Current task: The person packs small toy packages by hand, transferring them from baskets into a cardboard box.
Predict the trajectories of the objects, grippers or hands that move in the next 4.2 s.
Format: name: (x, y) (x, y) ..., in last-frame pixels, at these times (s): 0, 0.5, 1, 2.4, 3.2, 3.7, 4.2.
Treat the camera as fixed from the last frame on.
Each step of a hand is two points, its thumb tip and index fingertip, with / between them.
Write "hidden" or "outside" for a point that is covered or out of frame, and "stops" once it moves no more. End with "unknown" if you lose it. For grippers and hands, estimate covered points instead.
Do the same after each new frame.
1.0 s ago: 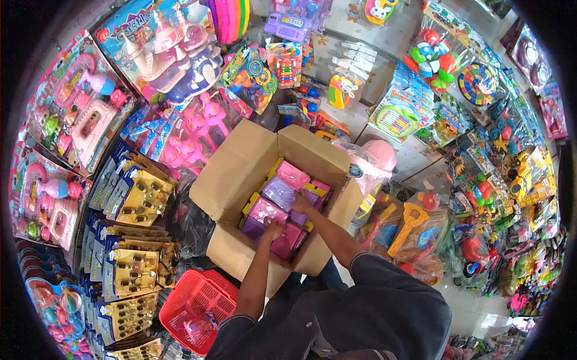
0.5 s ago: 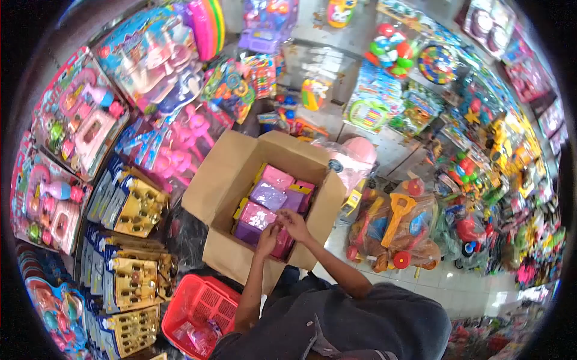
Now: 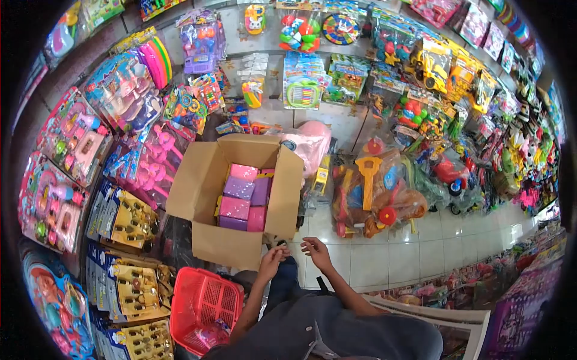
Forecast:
pink toy phone package: (211, 335) (211, 335) (212, 334) (215, 302) (289, 235) (259, 200) (244, 171)
left hand: (279, 250)/(285, 248) (271, 292)/(275, 288) (201, 320)/(204, 316) (205, 320)/(194, 309) (290, 251)/(278, 240) (245, 195)/(247, 192) (240, 170)/(241, 173)
right hand: (306, 243)/(303, 239) (292, 281)/(288, 278) (205, 314)/(203, 310) (223, 310)/(222, 305) (307, 248)/(297, 235) (263, 201)/(262, 185) (252, 177)/(245, 158)

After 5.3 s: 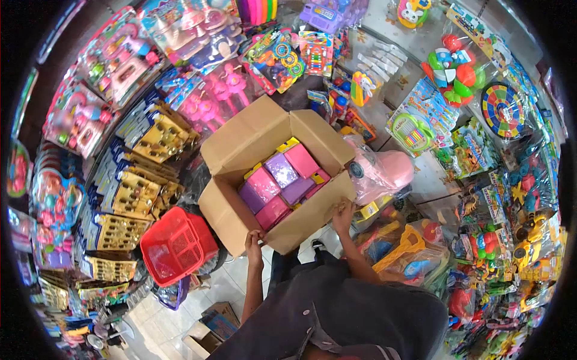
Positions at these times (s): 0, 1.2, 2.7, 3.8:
brown cardboard box: (278, 178) (274, 175) (255, 175) (257, 175)
left hand: (255, 232)/(259, 232) (255, 226)/(253, 218) (247, 208)/(242, 202) (214, 226)/(219, 223)
right hand: (336, 205)/(344, 198) (341, 179)/(342, 173) (275, 190)/(269, 186) (249, 196)/(245, 195)

